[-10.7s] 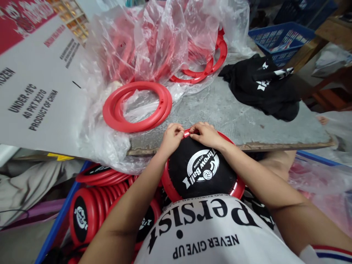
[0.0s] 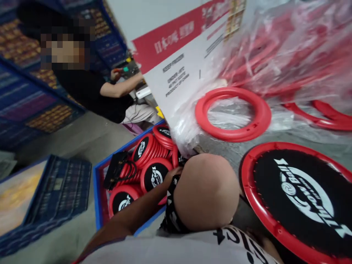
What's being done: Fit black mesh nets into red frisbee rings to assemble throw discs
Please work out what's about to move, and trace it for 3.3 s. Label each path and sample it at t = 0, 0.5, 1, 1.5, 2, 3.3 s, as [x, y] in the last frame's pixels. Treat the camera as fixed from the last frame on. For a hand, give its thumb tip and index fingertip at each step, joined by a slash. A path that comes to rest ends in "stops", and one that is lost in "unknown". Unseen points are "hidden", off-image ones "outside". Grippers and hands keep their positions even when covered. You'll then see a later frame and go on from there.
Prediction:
red ring with black Throw Ball mesh: [303, 197] [303, 197] [308, 201] [305, 197] outside [298, 200]

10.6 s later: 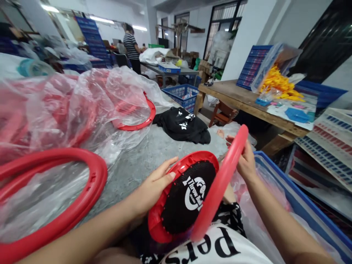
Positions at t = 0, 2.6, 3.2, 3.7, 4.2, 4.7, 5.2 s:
red ring with black Throw Ball mesh: [184, 197] [211, 196] [207, 206] [221, 211] [229, 209] [231, 204] [229, 210]
smooth red plastic ring: [221, 183] [219, 212] [216, 225] [230, 230] [244, 237] [249, 233] [245, 232]
left hand: [180, 171]/[180, 160] [198, 230]/[197, 216] [182, 242]/[187, 228] outside/[229, 239] outside/[248, 232] [216, 247]/[218, 199] [209, 248]/[218, 205]
right hand: [230, 147]/[235, 133] [237, 187]/[224, 185] [233, 199]/[216, 198] [245, 194]/[231, 194] [249, 224]/[248, 202] [259, 218]/[259, 198] unknown

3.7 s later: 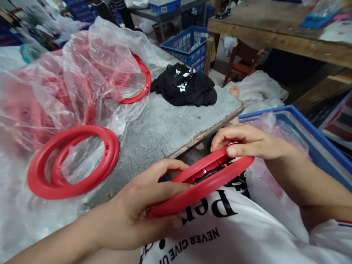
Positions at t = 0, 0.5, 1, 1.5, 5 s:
red ring with black Throw Ball mesh: [195, 172] [205, 169] [207, 165] [207, 170] [208, 177]
smooth red plastic ring: [201, 187] [213, 194] [223, 191] [218, 189] [213, 189]
left hand: [182, 217]/[198, 194] [207, 225]/[217, 190] [184, 199]/[190, 161] [182, 199]/[193, 166] [192, 204]/[200, 181]
right hand: [224, 155]/[214, 155] [226, 182]/[227, 163] [246, 177]/[246, 159] unknown

